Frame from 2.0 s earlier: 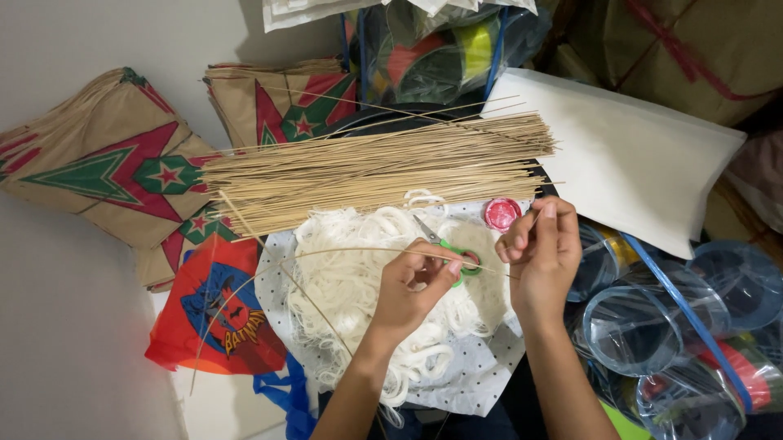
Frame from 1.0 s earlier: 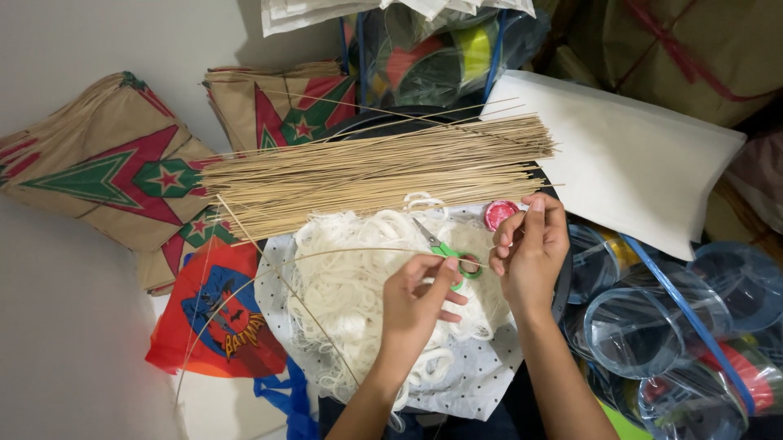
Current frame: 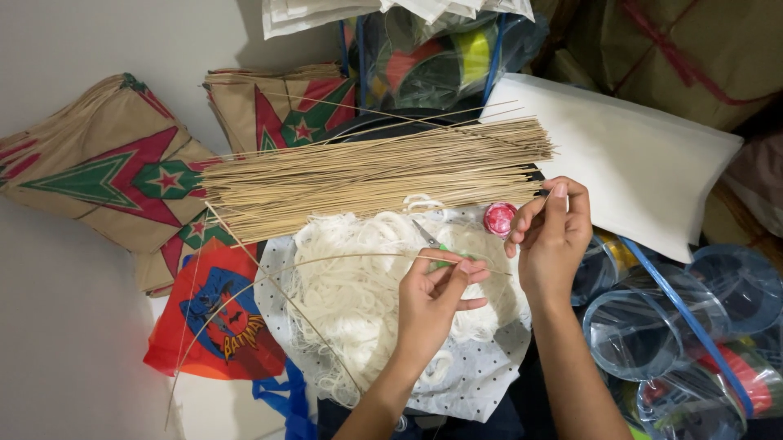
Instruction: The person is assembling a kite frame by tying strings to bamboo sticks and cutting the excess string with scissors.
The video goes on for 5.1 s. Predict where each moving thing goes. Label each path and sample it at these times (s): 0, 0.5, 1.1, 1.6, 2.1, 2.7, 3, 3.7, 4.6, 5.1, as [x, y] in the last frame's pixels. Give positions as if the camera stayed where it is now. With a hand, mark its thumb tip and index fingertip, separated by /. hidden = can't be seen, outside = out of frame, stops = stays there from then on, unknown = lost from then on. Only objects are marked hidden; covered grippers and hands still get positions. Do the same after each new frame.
bamboo kite frame with string: [291, 264] [290, 266] [289, 266] [290, 268] [288, 266] [287, 268] [288, 269] [266, 287] [255, 296] [258, 296]
left hand: [470, 267]/[464, 264] [468, 267]/[467, 265] [470, 268]/[468, 265] [472, 270]/[470, 268] [466, 268]/[472, 254] [465, 263]/[479, 255] [484, 272]/[475, 258] [460, 272]/[462, 266] [439, 281]/[440, 271] [444, 286]/[444, 277]
right hand: [564, 187]/[548, 185] [560, 176]/[543, 174] [559, 168]/[542, 166] [561, 161]/[544, 159] [537, 153]/[527, 161] [542, 162]/[531, 160] [535, 161]/[523, 158] [503, 198]/[497, 182] [493, 286]/[487, 273] [497, 287]/[492, 275]

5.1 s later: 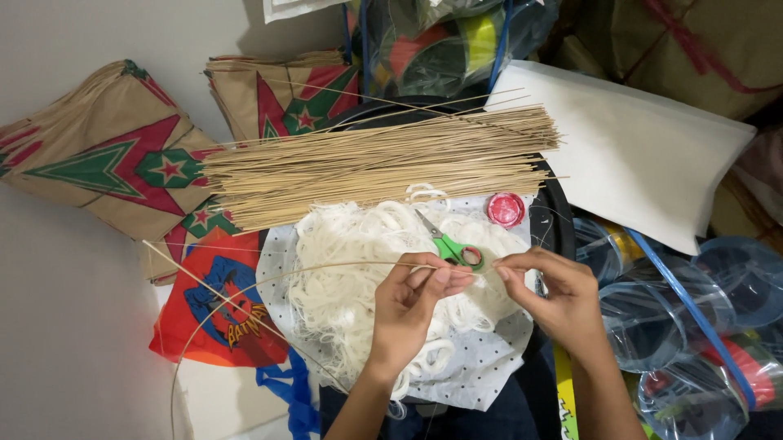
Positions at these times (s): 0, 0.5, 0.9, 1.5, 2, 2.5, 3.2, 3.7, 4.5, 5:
bamboo kite frame with string: [259, 284] [257, 289] [257, 280] [270, 267] [263, 284] [259, 309] [241, 300] [239, 296] [238, 306] [252, 284]
left hand: [446, 275]/[447, 266] [444, 271]/[443, 263] [441, 266]/[442, 260] [449, 275]/[452, 267] [455, 278]/[456, 272] [454, 282]/[458, 280] [442, 279]/[438, 270] [435, 271]/[431, 264] [441, 275]/[440, 268] [447, 276]/[441, 269]
right hand: [500, 277]/[496, 264] [485, 288]/[481, 279] [487, 287]/[481, 280] [487, 282]/[483, 277] [499, 279]/[493, 271] [492, 280]/[487, 273] [489, 283]/[486, 278] [489, 300]/[485, 288] [480, 279]/[478, 269] [478, 256]/[473, 250]

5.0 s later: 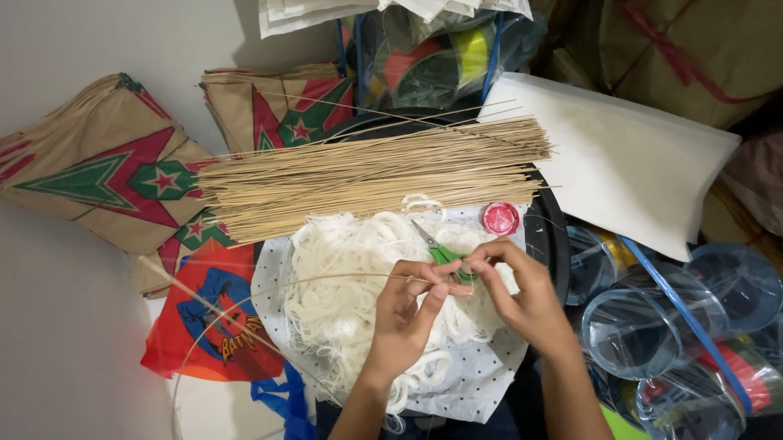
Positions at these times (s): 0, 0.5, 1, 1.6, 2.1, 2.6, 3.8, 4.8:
bamboo kite frame with string: [248, 298] [250, 295] [252, 294] [249, 296] [251, 293] [249, 293] [242, 301] [233, 305]
green-handled scissors: [439, 252] [439, 252] [439, 252] [439, 252] [439, 252] [439, 252] [439, 252] [489, 239]
left hand: [444, 287]/[438, 280] [442, 286]/[435, 277] [447, 292]/[440, 286] [442, 285]/[434, 281] [442, 287]/[435, 278] [438, 281]/[428, 274] [433, 279]/[425, 274] [423, 276]/[417, 271]
right hand: [474, 267]/[469, 261] [468, 265]/[461, 263] [466, 278]/[456, 274] [480, 292]/[461, 275] [464, 274]/[455, 271] [462, 285]/[449, 278] [507, 254]/[496, 243] [497, 273]/[498, 247]

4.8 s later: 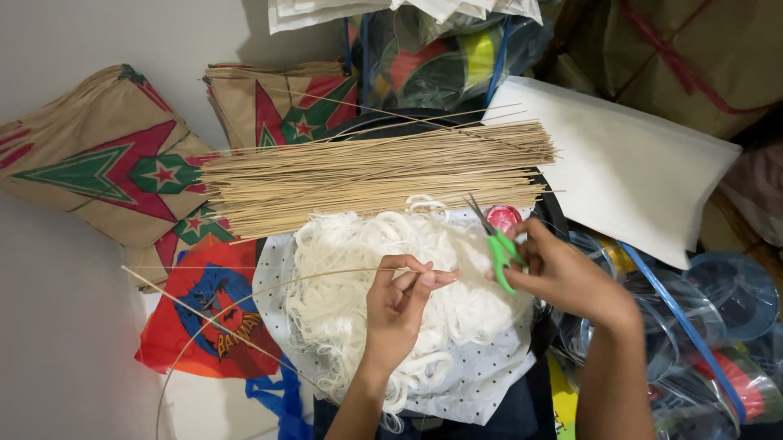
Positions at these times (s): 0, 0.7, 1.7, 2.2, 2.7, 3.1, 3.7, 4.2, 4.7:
green-handled scissors: [497, 241] [499, 299] [493, 293] [487, 265] [477, 275] [478, 268] stops
right hand: [502, 275]/[503, 249] [516, 346]/[486, 316] [500, 330]/[493, 312] [497, 291]/[482, 264] [499, 297]/[474, 257] [475, 295]/[450, 274] [484, 282]/[477, 269] [463, 290]/[467, 270] [461, 291]/[467, 264]

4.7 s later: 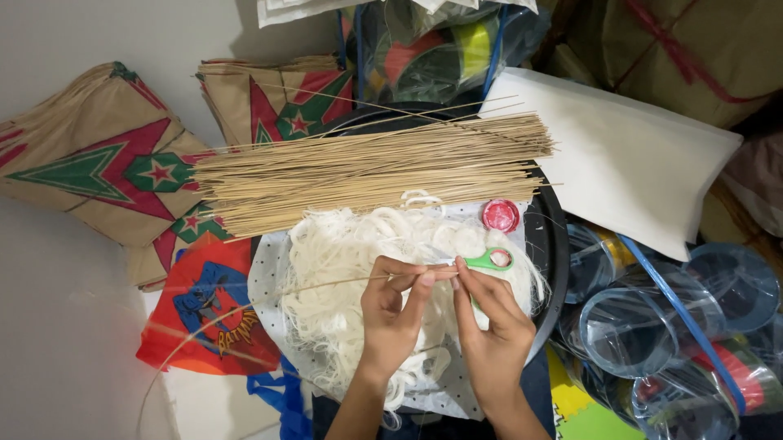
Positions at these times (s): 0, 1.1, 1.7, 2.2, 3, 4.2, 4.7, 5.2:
right hand: [454, 289]/[460, 262] [457, 302]/[468, 292] [505, 280]/[524, 263] [481, 281]/[474, 288] [460, 286]/[464, 265] [450, 299]/[460, 269] [463, 301]/[459, 288] [468, 311]/[464, 303]

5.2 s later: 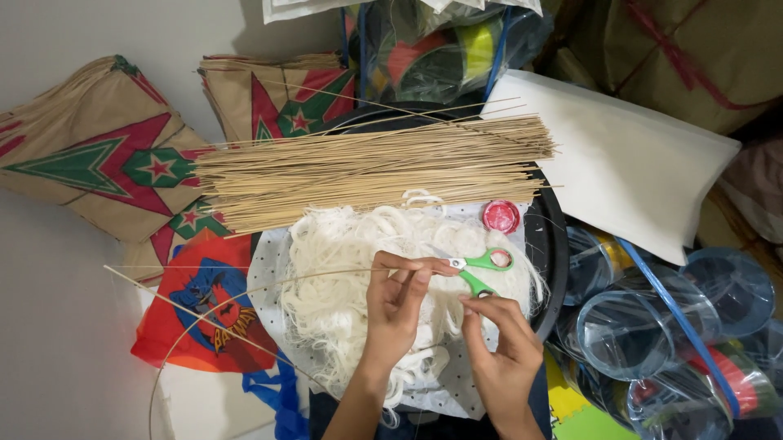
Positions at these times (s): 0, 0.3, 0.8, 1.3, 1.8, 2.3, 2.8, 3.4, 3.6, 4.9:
right hand: [469, 309]/[465, 301] [463, 312]/[457, 306] [459, 313]/[450, 305] [460, 312]/[451, 307] [460, 286]/[463, 258] [452, 287]/[446, 273] [458, 292]/[451, 256] [471, 285]/[461, 277] [465, 275]/[459, 260] [440, 285]/[452, 258]

